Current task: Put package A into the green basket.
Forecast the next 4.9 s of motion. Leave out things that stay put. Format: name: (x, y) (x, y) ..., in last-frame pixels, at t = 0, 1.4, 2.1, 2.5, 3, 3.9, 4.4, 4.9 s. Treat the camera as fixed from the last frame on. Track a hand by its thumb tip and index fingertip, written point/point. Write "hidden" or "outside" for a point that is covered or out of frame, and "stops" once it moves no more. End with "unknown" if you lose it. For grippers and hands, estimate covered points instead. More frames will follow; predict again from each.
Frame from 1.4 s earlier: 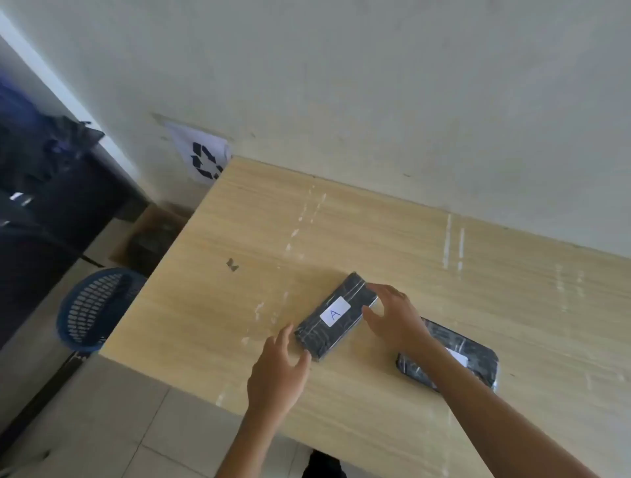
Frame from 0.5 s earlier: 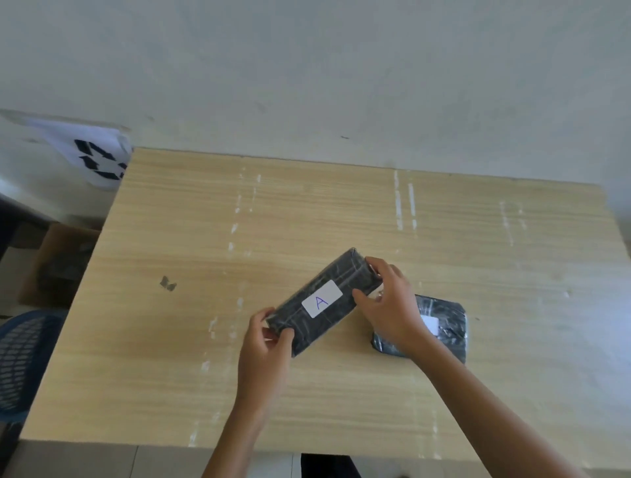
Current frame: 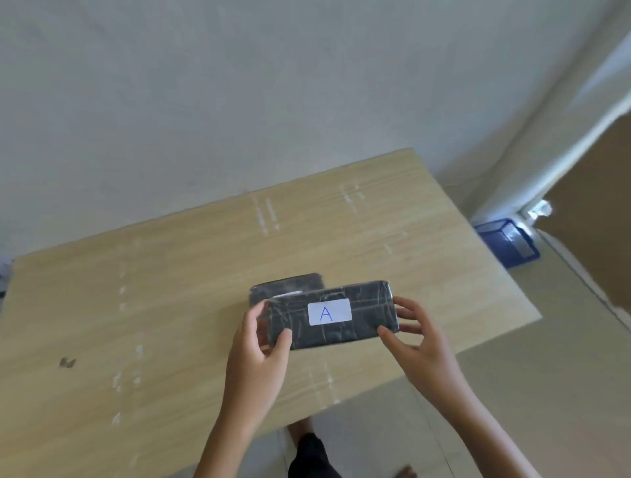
narrow black package labeled A: (331, 314) outside outside (630, 195) (550, 198) (447, 251) (433, 262) (434, 264)
left hand: (287, 328)/(269, 300) outside outside (607, 213)/(567, 200) (534, 210)/(511, 201) (436, 259)/(422, 252) (424, 269)/(414, 266) (428, 267)/(419, 266)
right hand: (381, 329)/(388, 300) outside outside outside (577, 204)/(571, 191) (463, 253)/(461, 246) (446, 264)/(442, 262) (445, 265)/(441, 262)

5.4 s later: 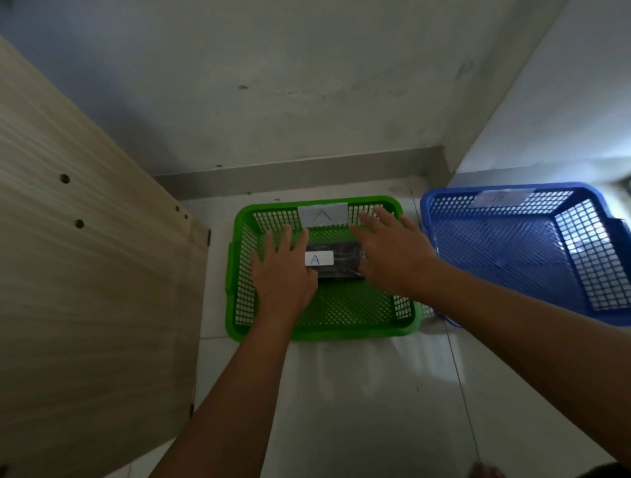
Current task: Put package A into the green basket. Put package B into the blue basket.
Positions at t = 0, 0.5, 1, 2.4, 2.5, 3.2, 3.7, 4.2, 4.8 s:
left hand: (316, 267)/(302, 225) (352, 281)/(324, 221) unknown
right hand: (358, 262)/(352, 219) (459, 270)/(450, 195) unknown

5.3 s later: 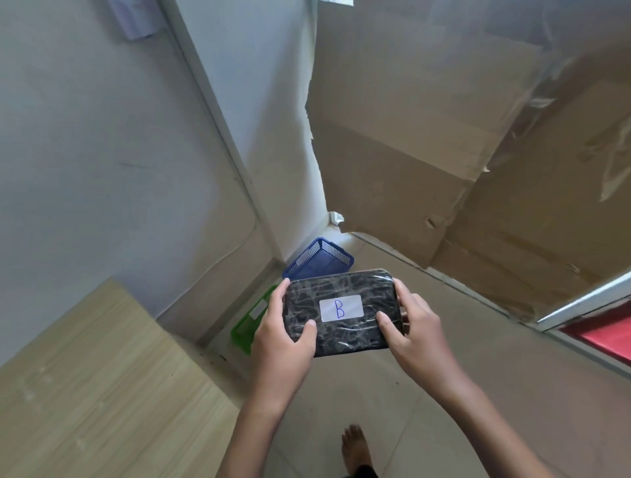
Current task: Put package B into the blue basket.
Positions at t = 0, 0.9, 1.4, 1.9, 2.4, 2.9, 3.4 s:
wide black package labeled B: (341, 311) (376, 209) (337, 199) (321, 234) (321, 257) (316, 264) (315, 269)
left hand: (311, 322)/(292, 280) (359, 225)/(332, 205) (325, 212)/(299, 201) (312, 243)/(293, 238) (316, 265)/(300, 259) (314, 271)/(298, 267) (314, 282)/(305, 273)
right hand: (379, 313)/(387, 277) (395, 204)/(388, 183) (355, 195)/(344, 178) (331, 227)/(323, 216) (329, 251)/(324, 240) (323, 258)/(320, 249) (332, 265)/(323, 263)

